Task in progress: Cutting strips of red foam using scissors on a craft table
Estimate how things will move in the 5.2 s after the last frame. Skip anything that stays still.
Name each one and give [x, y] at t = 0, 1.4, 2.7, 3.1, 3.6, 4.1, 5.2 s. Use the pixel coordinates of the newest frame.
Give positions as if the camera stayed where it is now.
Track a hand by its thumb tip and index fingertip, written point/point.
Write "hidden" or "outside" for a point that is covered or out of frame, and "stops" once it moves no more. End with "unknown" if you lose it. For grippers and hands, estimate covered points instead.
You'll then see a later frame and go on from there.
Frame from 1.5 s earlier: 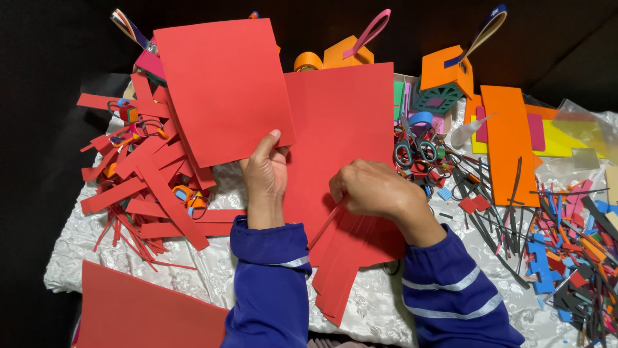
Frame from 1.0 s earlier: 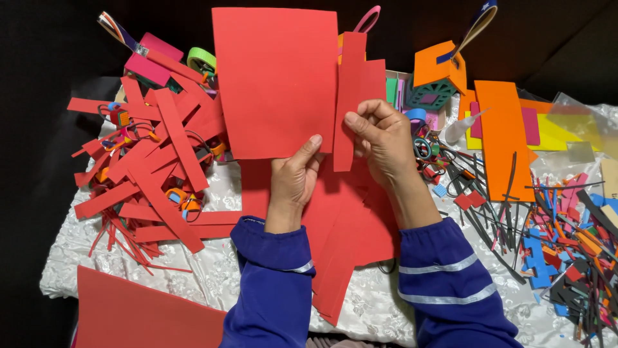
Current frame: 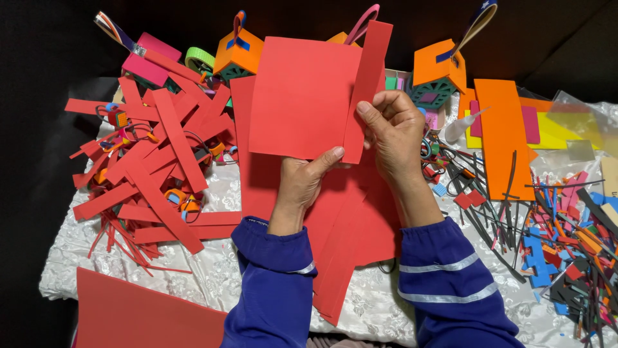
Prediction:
square red foam sheet: [304, 99] [286, 97] [310, 84] [328, 71] [350, 79] [343, 75] [305, 71]
red foam template strip: [367, 92] [330, 85] [354, 100] [371, 97] [384, 115] [373, 115] [303, 120]
left hand: [341, 149]/[323, 119] [321, 135]/[307, 114] [331, 142]/[326, 128] [346, 150]/[340, 149] [347, 158]/[343, 156] [339, 151]/[335, 149] [294, 128]/[294, 128]
right hand: [362, 101]/[372, 102] [336, 133]/[344, 114] [343, 120]/[349, 109] [351, 108]/[362, 98] [404, 84]/[412, 84] [410, 78]/[411, 77] [355, 106]/[361, 108]

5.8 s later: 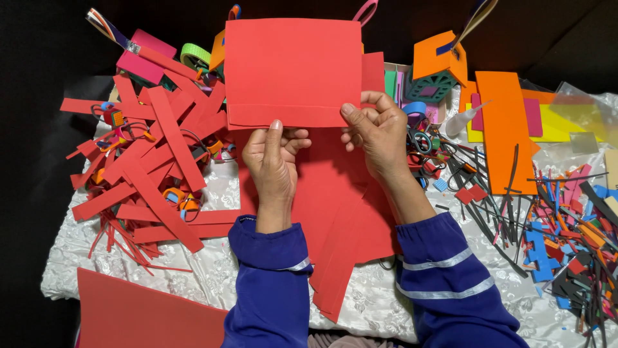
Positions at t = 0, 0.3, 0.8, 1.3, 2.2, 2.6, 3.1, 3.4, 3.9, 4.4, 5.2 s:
square red foam sheet: [294, 72] [315, 70] [334, 86] [307, 82] [282, 68] [282, 68] [291, 68] [256, 67] [267, 69] [259, 70] [264, 72]
red foam template strip: [293, 116] [306, 124] [314, 130] [296, 127] [274, 123] [273, 123] [279, 118] [249, 120] [249, 114] [240, 114] [241, 117]
small black-handled scissors: [418, 140] [418, 140] [418, 140] [418, 140] [418, 140] [418, 140] [418, 140] [408, 142] [398, 143] [368, 137] [337, 155]
left hand: [278, 125]/[284, 124] [293, 133]/[298, 139] [306, 136]/[300, 158] [278, 126]/[278, 146] [253, 126]/[258, 133] [254, 131]/[260, 136] [292, 123]/[275, 111] [275, 126]/[250, 118] [273, 124]/[212, 112] [264, 126]/[203, 114] [265, 123]/[202, 110]
right hand: [346, 105]/[356, 100] [310, 142]/[313, 112] [318, 147]/[310, 117] [314, 148]/[310, 135] [331, 121]/[337, 131] [331, 121]/[334, 125] [335, 119]/[336, 122] [378, 129]/[381, 119] [403, 147]/[413, 129] [388, 150]/[372, 117] [333, 182]/[333, 151]

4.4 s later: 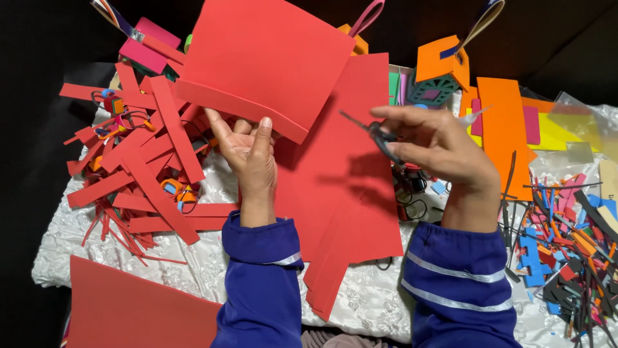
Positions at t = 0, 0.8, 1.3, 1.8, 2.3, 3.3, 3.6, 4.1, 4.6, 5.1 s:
square red foam sheet: [265, 64] [270, 65] [274, 67] [276, 69] [274, 69] [277, 71] [289, 72] [290, 74] [306, 73] [319, 76]
red foam template strip: [243, 107] [245, 110] [249, 108] [250, 107] [250, 107] [252, 109] [260, 109] [265, 111] [270, 110] [280, 109]
small black-handled scissors: [375, 132] [341, 152] [340, 149] [340, 149] [339, 149] [338, 146] [334, 144] [330, 144] stops
left hand: [267, 120]/[206, 105] [269, 117]/[205, 101] [275, 118]/[208, 102] [275, 121]/[212, 105] [274, 121]/[212, 104] [275, 122]/[214, 105] [283, 120]/[217, 98] [288, 120]/[222, 96] [294, 122]/[231, 90] [299, 130]/[249, 95]
right hand: [391, 149]/[377, 115] [335, 179]/[335, 148] [332, 173]/[330, 149] [331, 173]/[328, 150] [330, 172]/[326, 149] [332, 167]/[330, 142] [326, 164]/[329, 141] [325, 162]/[328, 144] [327, 162]/[344, 161] [318, 153]/[325, 128]

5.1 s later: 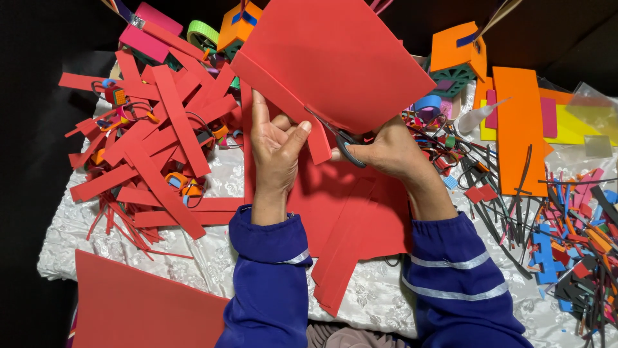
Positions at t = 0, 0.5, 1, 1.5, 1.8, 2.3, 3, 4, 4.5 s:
square red foam sheet: [328, 66] [336, 64] [352, 67] [342, 67] [288, 63] [251, 52] [315, 62] [259, 57] [366, 81]
red foam template strip: [287, 101] [291, 99] [301, 102] [293, 106] [268, 102] [251, 105] hidden [248, 105] hidden
small black-handled scissors: [340, 136] [340, 134] [345, 134] [341, 133] [385, 136] [411, 135] [366, 120] [338, 165] [356, 167]
left hand: [306, 122]/[255, 85] [306, 122]/[262, 85] [320, 127]/[274, 83] [318, 125]/[280, 81] [293, 117]/[251, 91] [276, 111]/[224, 95] [283, 124]/[297, 101] [265, 119]/[246, 96] [304, 128]/[317, 106]
right hand: [327, 147]/[334, 120] [331, 147]/[341, 133] [330, 147]/[343, 101] [334, 145]/[344, 101] [369, 150]/[364, 120] [410, 162]/[389, 126] [336, 128]/[361, 98] [351, 176]/[350, 153] [360, 130]/[350, 107]

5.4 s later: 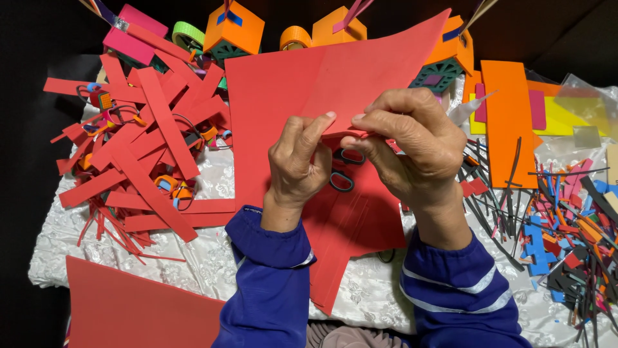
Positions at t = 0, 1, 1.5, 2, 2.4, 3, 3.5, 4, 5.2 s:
square red foam sheet: [367, 77] [368, 81] [352, 87] [267, 65] [277, 72] [280, 72] [298, 72] [306, 69] [309, 70]
red foam template strip: hidden hidden hidden [252, 118] [251, 119] [256, 120] [267, 119] [282, 123] [284, 125]
small black-handled scissors: [340, 167] [340, 167] [340, 167] [340, 167] [330, 164] [306, 150] [301, 150] [299, 144] [294, 143]
left hand: [312, 136]/[328, 114] [321, 147]/[345, 112] [342, 135]/[338, 115] [232, 108]/[232, 98] [226, 106]/[227, 104] [235, 106]/[234, 99] [248, 110]/[250, 105] [261, 115]/[264, 112] [266, 112]/[270, 116]
right hand: [348, 138]/[359, 118] [355, 117]/[378, 107] [335, 125]/[359, 117] [340, 151]/[357, 145] [343, 176]/[348, 152] [324, 169]/[300, 146] [306, 169]/[299, 146] [304, 158]/[299, 133] [304, 155]/[295, 129]

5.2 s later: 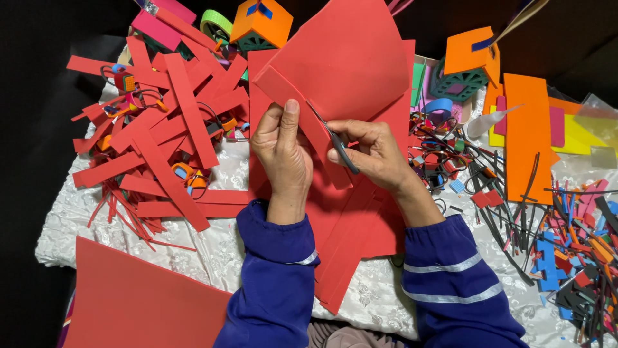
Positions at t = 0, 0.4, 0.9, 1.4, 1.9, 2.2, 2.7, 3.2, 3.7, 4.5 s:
square red foam sheet: [338, 68] [337, 66] [340, 63] [343, 64] [356, 63] [364, 63] [370, 66] [376, 66] [378, 67] [382, 65]
red foam template strip: [308, 121] [308, 121] [314, 126] [316, 124] [326, 129] [331, 132] [336, 143] [338, 140] [339, 142] [343, 146]
small black-handled scissors: [334, 138] [334, 137] [336, 138] [336, 137] [340, 133] [346, 132] [348, 134] [347, 133] [347, 131] [351, 129]
left hand: [291, 107]/[295, 112] [290, 107]/[294, 112] [298, 105]/[301, 110] [301, 101]/[303, 111] [313, 109]/[314, 120] [318, 113]/[317, 123] [323, 112]/[317, 96] [328, 112]/[317, 83] [329, 114]/[318, 83] [334, 119]/[338, 112]
right hand: [327, 152]/[319, 126] [330, 151]/[322, 125] [335, 153]/[339, 121] [332, 150]/[340, 126] [336, 147]/[346, 120] [341, 144]/[350, 118] [341, 148]/[350, 119] [342, 147]/[352, 118] [342, 146]/[353, 116] [345, 142]/[360, 111]

